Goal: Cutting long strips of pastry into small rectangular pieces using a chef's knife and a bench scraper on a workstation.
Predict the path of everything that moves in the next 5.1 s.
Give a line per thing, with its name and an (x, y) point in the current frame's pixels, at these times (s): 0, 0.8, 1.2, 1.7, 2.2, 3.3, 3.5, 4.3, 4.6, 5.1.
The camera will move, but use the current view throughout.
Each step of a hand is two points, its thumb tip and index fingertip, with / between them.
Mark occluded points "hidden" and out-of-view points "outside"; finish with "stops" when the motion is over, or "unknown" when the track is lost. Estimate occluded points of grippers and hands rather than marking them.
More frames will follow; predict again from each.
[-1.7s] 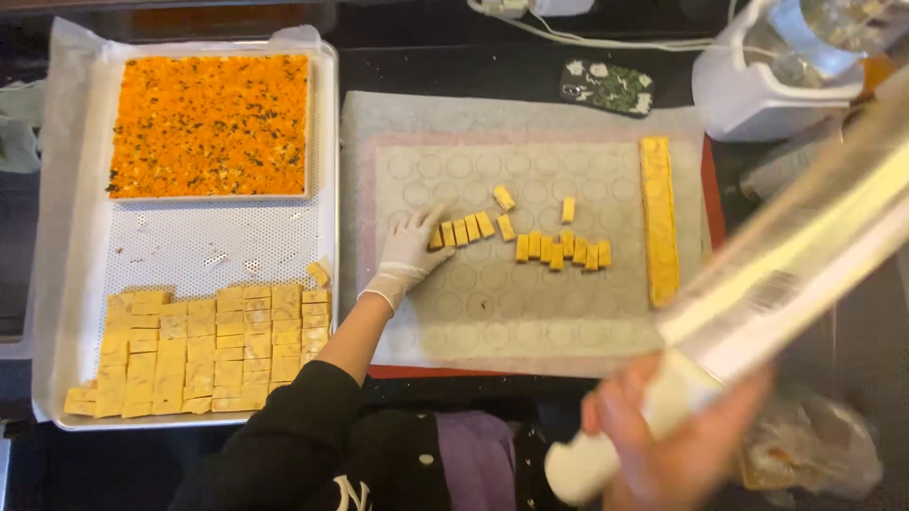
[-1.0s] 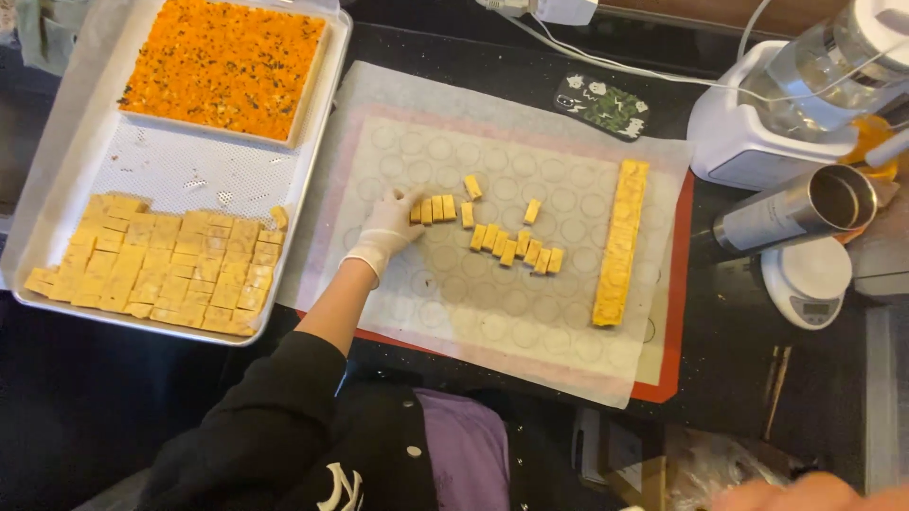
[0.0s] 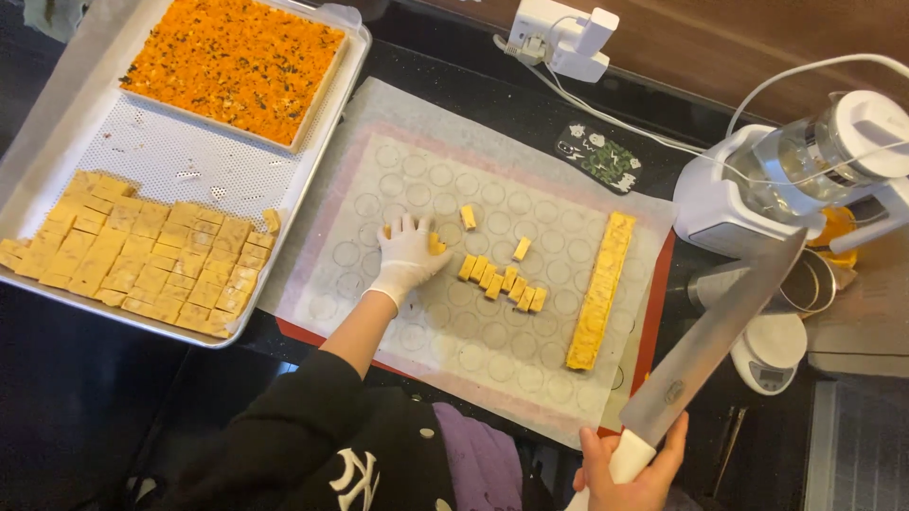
white-handled chef's knife: (689, 366) (621, 360) (609, 357) (602, 359) (595, 356) (586, 356) (586, 359) (532, 342) (498, 306) (461, 290)
longer row of cut pastry pieces: (422, 241) (424, 249) (422, 249) (423, 249) (429, 255) (434, 256) (439, 259) (415, 254) (413, 252) (405, 253)
left hand: (449, 251)/(431, 219) (391, 256)/(400, 217) (392, 246)/(376, 206) (385, 250)/(411, 215) (456, 294)/(461, 242) (492, 304)/(489, 267) (488, 302)/(484, 265) (473, 289)/(409, 221) (464, 286)/(399, 224) (447, 299)/(392, 223)
right hand: (587, 428)/(688, 420) (580, 422)/(644, 392) (572, 417)/(633, 390) (565, 422)/(622, 393) (559, 424)/(612, 390) (555, 419)/(603, 384) (556, 419)/(603, 386) (516, 393)/(552, 351) (504, 349)/(511, 325) (477, 320)/(479, 309)

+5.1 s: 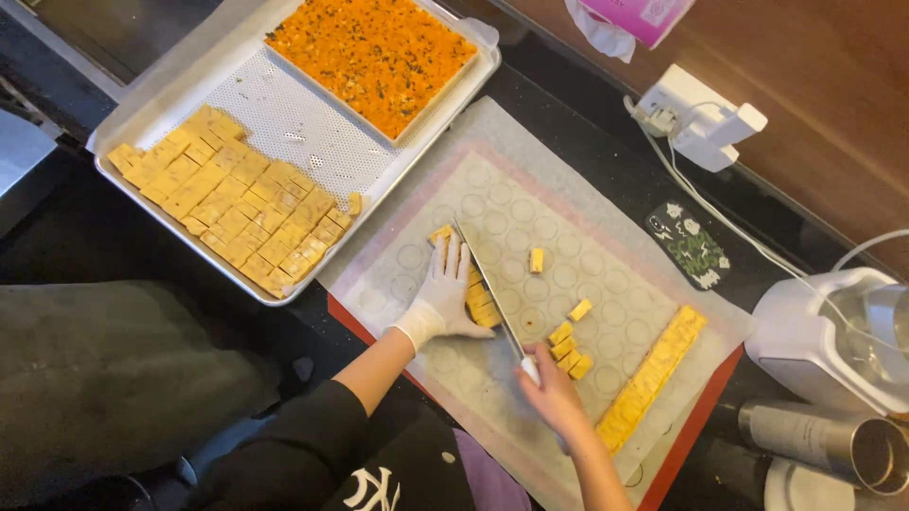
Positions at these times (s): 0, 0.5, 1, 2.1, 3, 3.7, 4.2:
white-handled chef's knife: (510, 334) (508, 327) (500, 327) (490, 319) (467, 337) (467, 367) (419, 305)
longer row of cut pastry pieces: (467, 278) (459, 278) (457, 280) (455, 285) (448, 294) (469, 297) (420, 226)
left hand: (494, 337)/(466, 246) (471, 314)/(425, 239) (469, 287)/(426, 238) (474, 344)/(450, 250) (463, 353)/(454, 266) (476, 359)/(479, 270) (424, 289)/(416, 241)
right hand: (517, 369)/(521, 358) (514, 359)/(517, 352) (505, 356)/(505, 353) (502, 348)/(512, 326) (468, 373)/(483, 350) (472, 410)/(487, 385) (419, 361)/(443, 327)

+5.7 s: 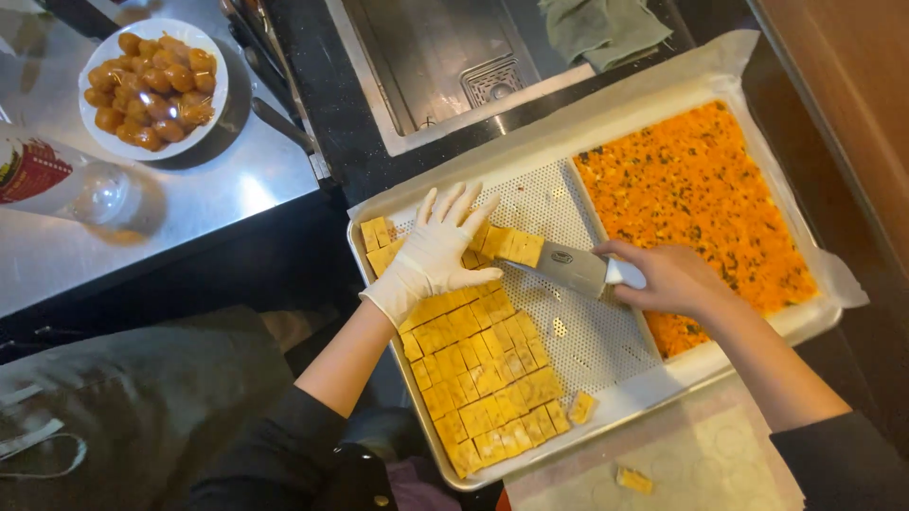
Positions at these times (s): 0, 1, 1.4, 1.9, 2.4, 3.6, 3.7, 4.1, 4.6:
white-handled chef's knife: (561, 264) (538, 195) (536, 193) (563, 217) (593, 241) (565, 212) (565, 205) (564, 201) (588, 187)
longer row of cut pastry pieces: (490, 241) (458, 207) (456, 206) (480, 217) (506, 225) (481, 210) (483, 205) (474, 207) (457, 205)
left hand: (503, 280)/(498, 198) (487, 226)/(485, 187) (488, 226)/(472, 170) (405, 235)/(407, 219) (406, 216)/(410, 205) (474, 268)/(478, 190) (494, 258)/(501, 193) (536, 223)/(552, 194) (509, 193)/(508, 170)
right hand: (619, 291)/(599, 253) (581, 194)/(560, 176) (584, 187)/(565, 169) (607, 222)/(594, 198) (641, 260)/(629, 233) (612, 217)/(598, 192) (611, 211)/(597, 185) (604, 203)/(590, 179) (633, 188)/(619, 162)

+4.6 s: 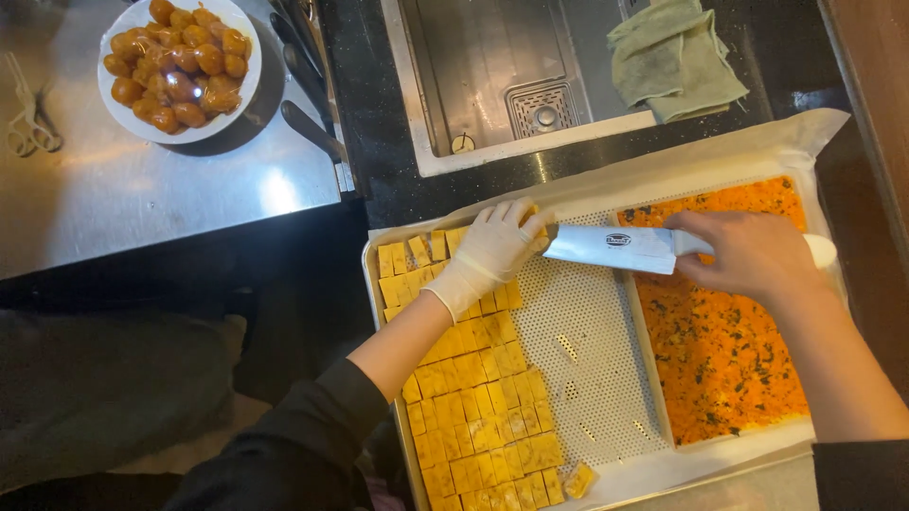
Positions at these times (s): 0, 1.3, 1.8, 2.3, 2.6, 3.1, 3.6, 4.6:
white-handled chef's knife: (632, 248) outside outside outside outside outside outside outside
longer row of cut pastry pieces: (486, 238) (496, 244) (496, 239) (512, 248) (499, 248) hidden hidden hidden
left hand: (545, 239)/(548, 213) (501, 319)/(502, 258) (523, 297)/(508, 255) (537, 297)/(554, 255) (495, 281)/(527, 249) outside outside outside
right hand: (683, 261)/(671, 228) outside outside outside outside outside outside outside

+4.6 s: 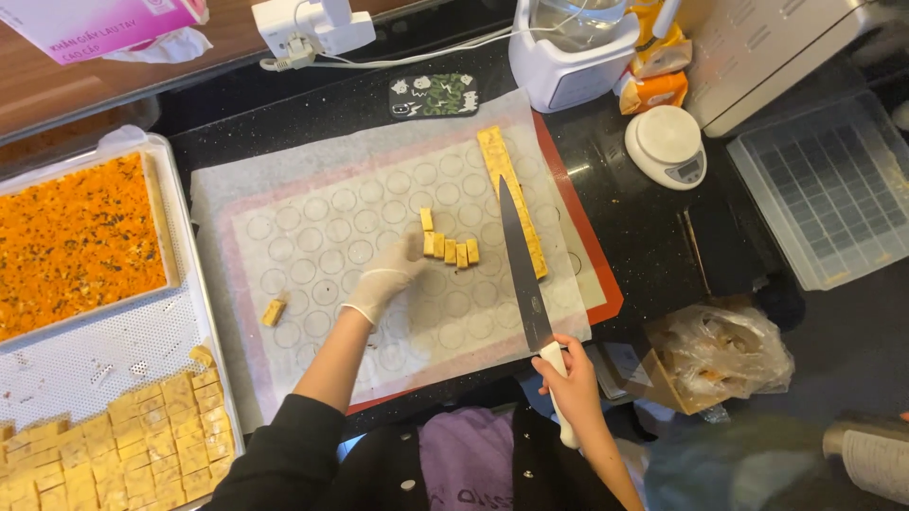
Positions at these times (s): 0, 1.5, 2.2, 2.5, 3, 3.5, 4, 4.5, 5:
white-handled chef's knife: (534, 309) (530, 308) (527, 306) (533, 305) (490, 281) (479, 296) (483, 315) (448, 334) (300, 376)
shorter row of cut pastry pieces: (452, 250) (452, 250) (454, 245) (443, 244) (426, 253) (426, 259) (427, 262) (403, 278) (225, 336)
single small pastry piece: (273, 312) (405, 208) hidden hidden hidden hidden hidden hidden hidden
left hand: (428, 260)/(422, 237) (411, 211)/(405, 201) (484, 250)/(418, 204) (473, 256)/(429, 203) (455, 267)/(385, 226) (432, 256)/(380, 226) (448, 297)/(418, 211) (428, 314)/(375, 234) (258, 364)/(169, 299)
right hand: (537, 360)/(546, 341) (535, 359)/(544, 340) (532, 352)/(541, 333) (537, 354)/(549, 334) (504, 329)/(510, 299) (492, 342)/(499, 315) (498, 351)/(500, 332) (468, 362)/(466, 359) (335, 395)/(331, 383)

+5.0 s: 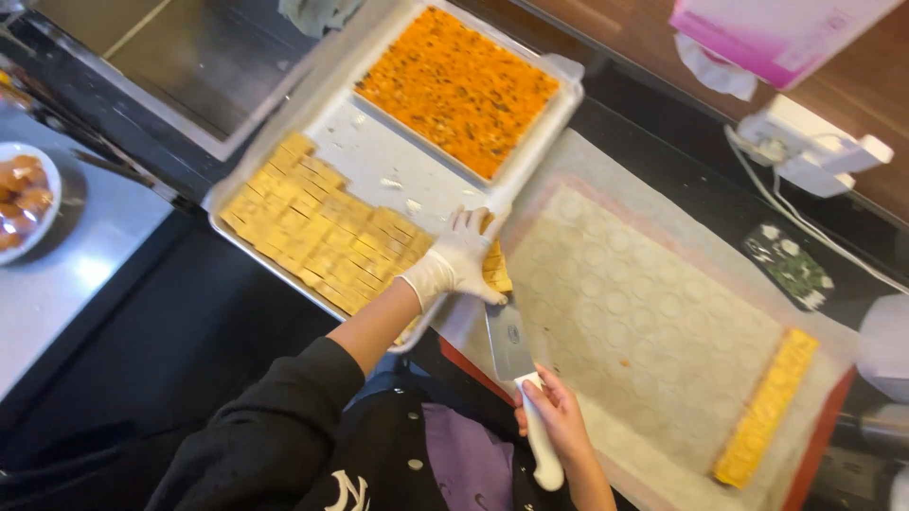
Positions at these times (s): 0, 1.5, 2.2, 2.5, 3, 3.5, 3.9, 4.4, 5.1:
white-handled chef's knife: (508, 341) (369, 254) (438, 385) (467, 417) (463, 420) (462, 419) (461, 412) (469, 395) (476, 390)
shorter row of cut pastry pieces: (493, 258) (393, 176) (436, 204) (443, 206) (440, 202) (440, 203) (441, 193) (444, 201) (444, 199)
left hand: (503, 305)/(507, 205) (392, 206)/(407, 141) (435, 236)/(453, 165) (430, 240)/(465, 185) (429, 237)/(467, 187) (448, 203)/(454, 157) (455, 231)/(438, 160) (455, 238)/(434, 178) (456, 215)/(436, 171)
right hand: (523, 385)/(519, 368) (368, 289)/(374, 281) (426, 431)/(436, 412) (451, 462)/(463, 444) (448, 466)/(458, 448) (447, 461)/(457, 443) (445, 455)/(457, 436) (456, 437)/(466, 418) (465, 430)/(473, 412)

